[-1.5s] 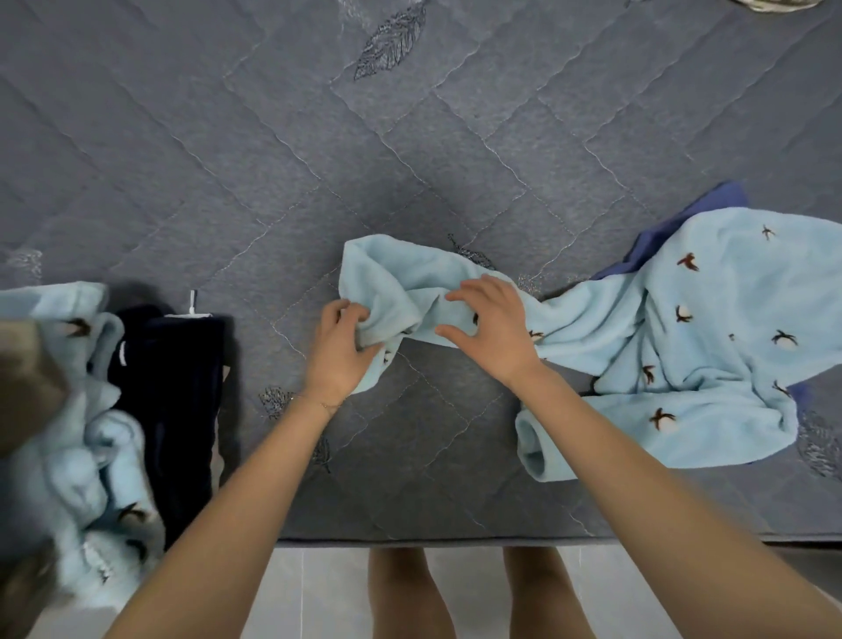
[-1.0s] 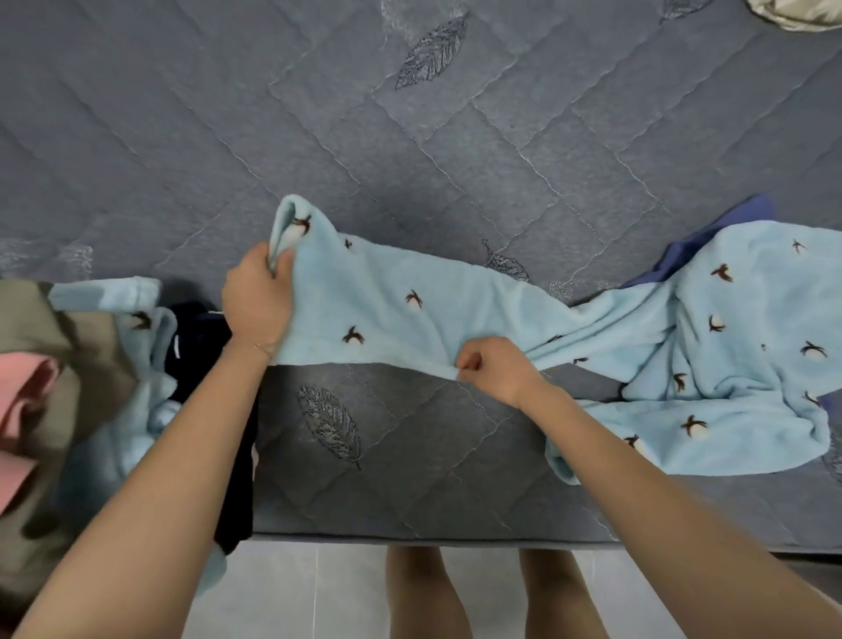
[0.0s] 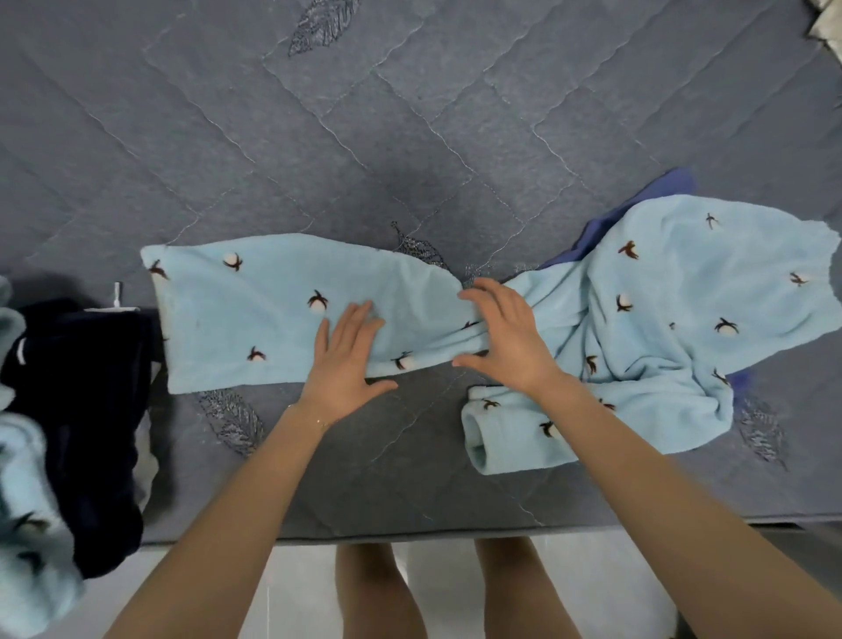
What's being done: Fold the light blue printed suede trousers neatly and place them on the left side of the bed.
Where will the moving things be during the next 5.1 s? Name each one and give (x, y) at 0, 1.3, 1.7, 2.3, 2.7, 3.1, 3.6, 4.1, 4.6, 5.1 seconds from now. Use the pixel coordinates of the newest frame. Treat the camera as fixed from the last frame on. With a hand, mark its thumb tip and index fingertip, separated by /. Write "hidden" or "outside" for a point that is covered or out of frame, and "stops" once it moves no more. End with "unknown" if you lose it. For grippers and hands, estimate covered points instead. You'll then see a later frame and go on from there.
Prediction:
light blue printed trousers: (559, 316) (470, 280) (463, 271) (476, 279) (500, 260) (522, 282) (520, 282) (573, 301) (560, 285) (559, 279)
left hand: (396, 389)/(381, 329) (259, 180)/(261, 181) (290, 115)/(290, 120) (328, 143)/(327, 104) (489, 321)/(494, 286) (555, 378)/(546, 341) (598, 282)/(598, 253) (636, 216)/(635, 218) (614, 190)/(608, 150) (635, 385)/(601, 373)
right hand: (453, 366)/(459, 298) (452, 190)/(459, 195) (464, 171)/(468, 173) (450, 178)/(466, 154) (512, 256)/(526, 222) (590, 320)/(610, 268) (658, 294)/(669, 277) (686, 215)/(704, 232) (674, 202)/(688, 188) (634, 342)/(658, 320)

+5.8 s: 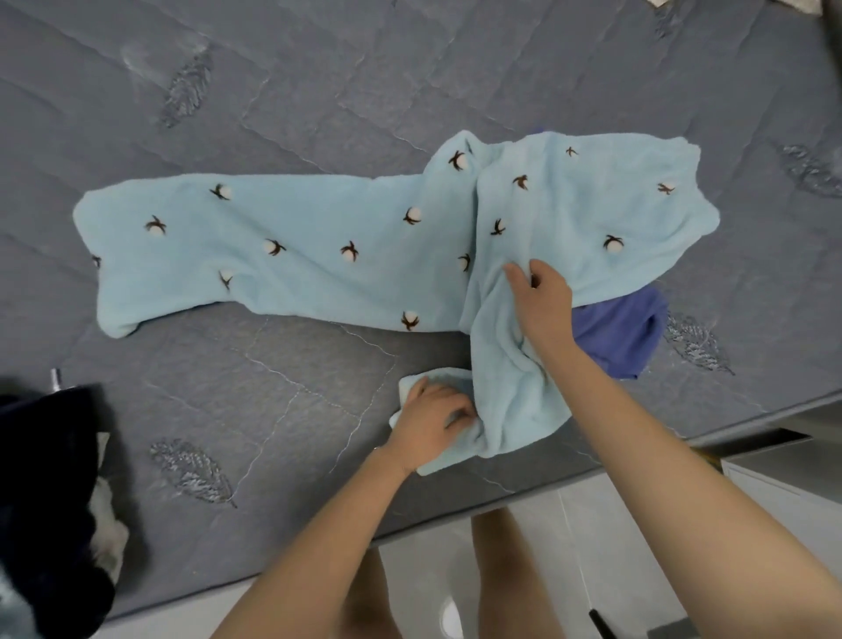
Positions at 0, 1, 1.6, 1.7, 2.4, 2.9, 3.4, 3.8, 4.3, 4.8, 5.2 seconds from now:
light blue printed trousers: (428, 257) (412, 259) (378, 252) (372, 246) (363, 236) (355, 252) (347, 253) (348, 252) (364, 247) (384, 248) (384, 248)
left hand: (469, 413)/(467, 420) (153, 243)/(157, 255) (119, 254)/(112, 265) (107, 228)/(102, 239) (108, 190)/(106, 221) (106, 198)/(71, 164) (87, 282)/(90, 286) (75, 269)/(55, 268) (132, 283)/(90, 234) (345, 251)/(331, 206) (512, 224)/(497, 184)
right hand: (513, 266)/(532, 290) (274, 269)/(295, 230) (227, 214)/(253, 216) (223, 188)/(254, 206) (251, 190)/(268, 198) (215, 205)/(235, 173) (206, 297)/(219, 262) (212, 303)/(218, 280) (234, 290)/(254, 244) (412, 239)/(434, 189) (559, 222)/(585, 177)

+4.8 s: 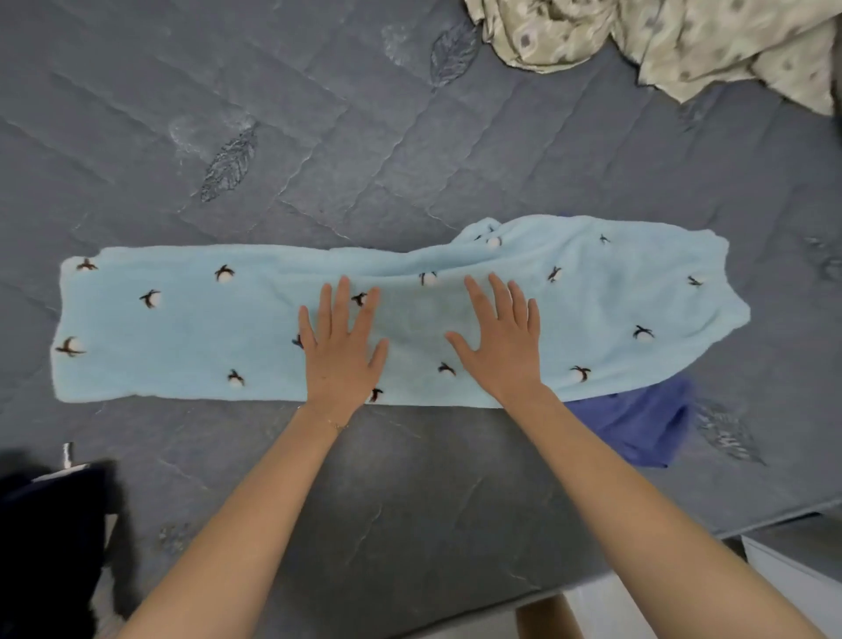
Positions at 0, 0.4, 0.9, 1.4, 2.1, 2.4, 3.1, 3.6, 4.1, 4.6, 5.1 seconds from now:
light blue printed trousers: (414, 327) (414, 327) (454, 319) (497, 312) (594, 313) (533, 316) (394, 309) (329, 318) (333, 314) (336, 315) (260, 319)
left hand: (381, 337)/(368, 291) (548, 314)/(532, 273) (657, 309)/(631, 274) (712, 293)/(688, 277) (806, 254)/(816, 273) (737, 239)/(702, 249) (295, 292)/(294, 272) (168, 302)/(148, 286) (359, 338)/(345, 296) (369, 338)/(349, 295) (229, 363)/(220, 335)
right hand: (450, 328)/(472, 279) (594, 313)/(620, 270) (686, 287)/(729, 245) (719, 279)/(730, 280) (811, 270)/(820, 264) (695, 297)/(690, 267) (369, 340)/(395, 277) (308, 345)/(332, 288) (413, 321)/(456, 271) (453, 292)/(480, 286) (248, 289)/(291, 260)

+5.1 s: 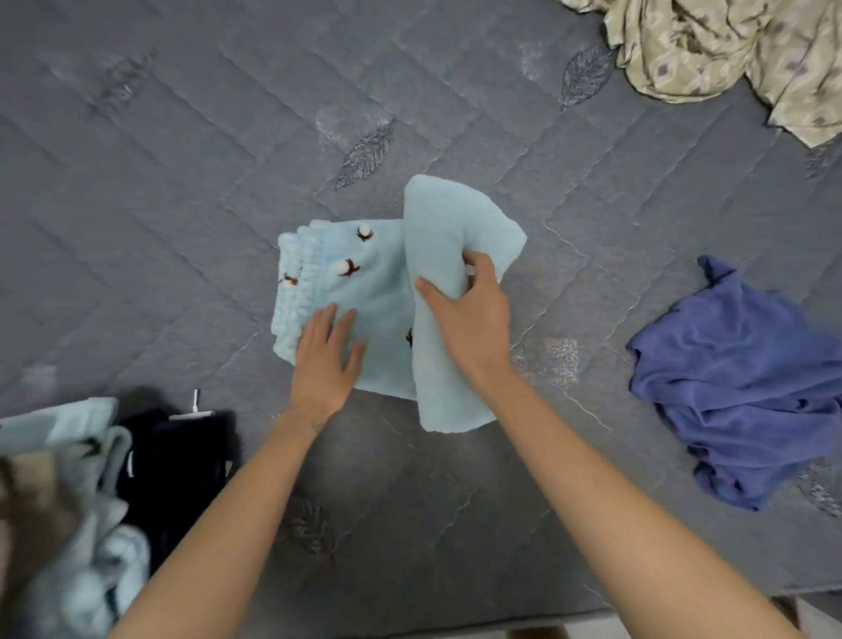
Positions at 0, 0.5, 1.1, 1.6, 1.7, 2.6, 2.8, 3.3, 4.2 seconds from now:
light blue printed trousers: (408, 303) (379, 301) (373, 295) (409, 351) (411, 363) (402, 361) (407, 380) (408, 388) outside
left hand: (361, 339)/(350, 312) (320, 308)/(317, 297) (293, 295)/(301, 297) (355, 293)/(345, 307) (369, 304)/(351, 315) (317, 371)/(348, 370) (310, 388)/(356, 388) (55, 614)/(228, 518) unknown
right hand: (421, 275)/(456, 253) (371, 314)/(368, 281) (397, 286)/(414, 282) (418, 398)/(427, 385) (412, 413)/(424, 405) (429, 333)/(440, 332) (444, 349)/(426, 372) (537, 454)/(447, 463) unknown

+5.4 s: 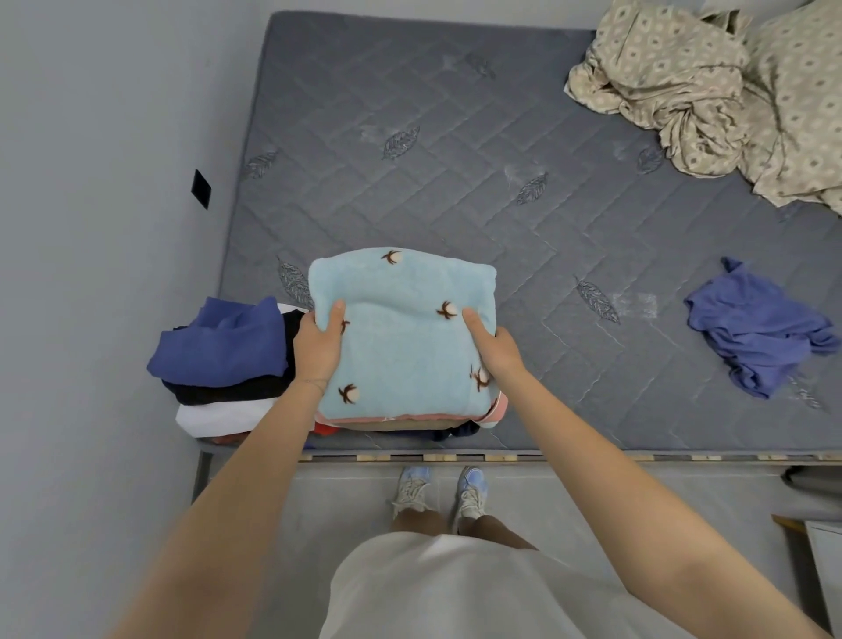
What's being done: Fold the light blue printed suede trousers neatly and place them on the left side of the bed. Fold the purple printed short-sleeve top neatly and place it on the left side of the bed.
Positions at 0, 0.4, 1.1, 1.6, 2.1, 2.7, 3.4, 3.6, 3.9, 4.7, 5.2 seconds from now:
light blue printed trousers: (403, 336) (399, 321) (369, 323) stops
purple printed short-sleeve top: (755, 324) (755, 324) (755, 324) (755, 324) (755, 324) (755, 324) (754, 331) (787, 329) (826, 291) (724, 277) (690, 259)
left hand: (340, 301)/(335, 316) (353, 286)/(310, 261) (573, 280)/(554, 235) (768, 331)/(749, 284) (811, 303)/(797, 264) (811, 299)/(790, 270) (740, 312)/(728, 311) (763, 296)/(752, 304) (796, 252)/(809, 266) (677, 229)/(664, 255) (644, 223)/(637, 233)
right hand: (462, 306)/(465, 327) (473, 300)/(514, 295) (652, 320)/(689, 289) (831, 372)/outside outside outside (787, 326)/(792, 336) (807, 310)/(814, 324) outside (795, 212)/(820, 239) (745, 240)/(757, 248)

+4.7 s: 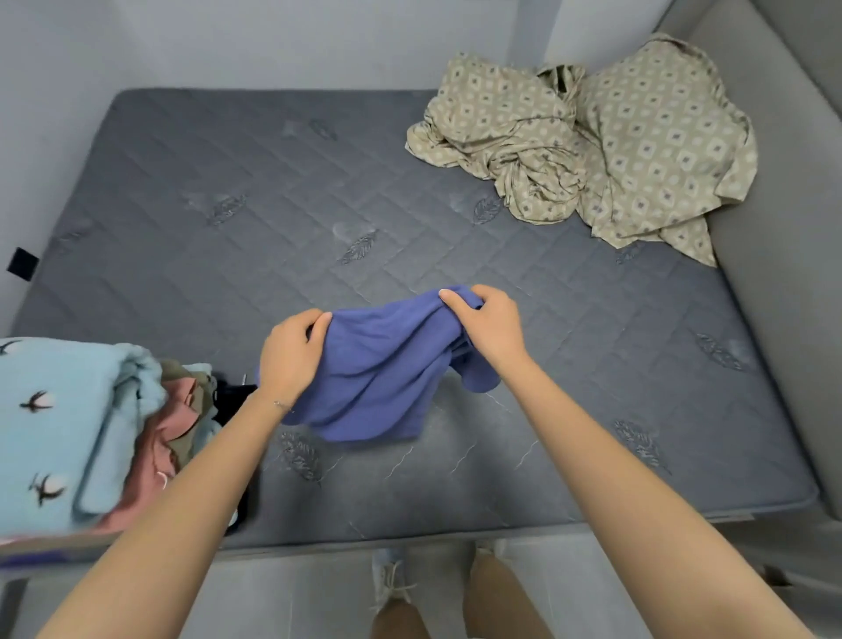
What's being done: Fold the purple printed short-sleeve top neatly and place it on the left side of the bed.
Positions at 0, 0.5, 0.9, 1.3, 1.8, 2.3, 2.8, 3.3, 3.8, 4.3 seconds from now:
purple printed short-sleeve top: (384, 362) (387, 336) (383, 361) (383, 388) (383, 392) (379, 372) (386, 392) (388, 392) (379, 370) (378, 380)
left hand: (322, 313)/(314, 342) (322, 303)/(329, 311) (332, 383)/(334, 391) (342, 392)/(336, 383) (371, 342)/(363, 327) (330, 308)/(334, 312) (339, 384)/(329, 386) (365, 377)/(363, 369) (322, 302)/(325, 305) (370, 336)/(377, 334)
right hand: (444, 289)/(474, 316) (440, 313)/(450, 321) (419, 395)/(431, 387) (413, 400)/(431, 381) (409, 352)/(434, 331) (425, 329)/(436, 336) (412, 394)/(429, 395) (412, 388)/(428, 398) (462, 356)/(464, 364) (368, 354)/(379, 353)

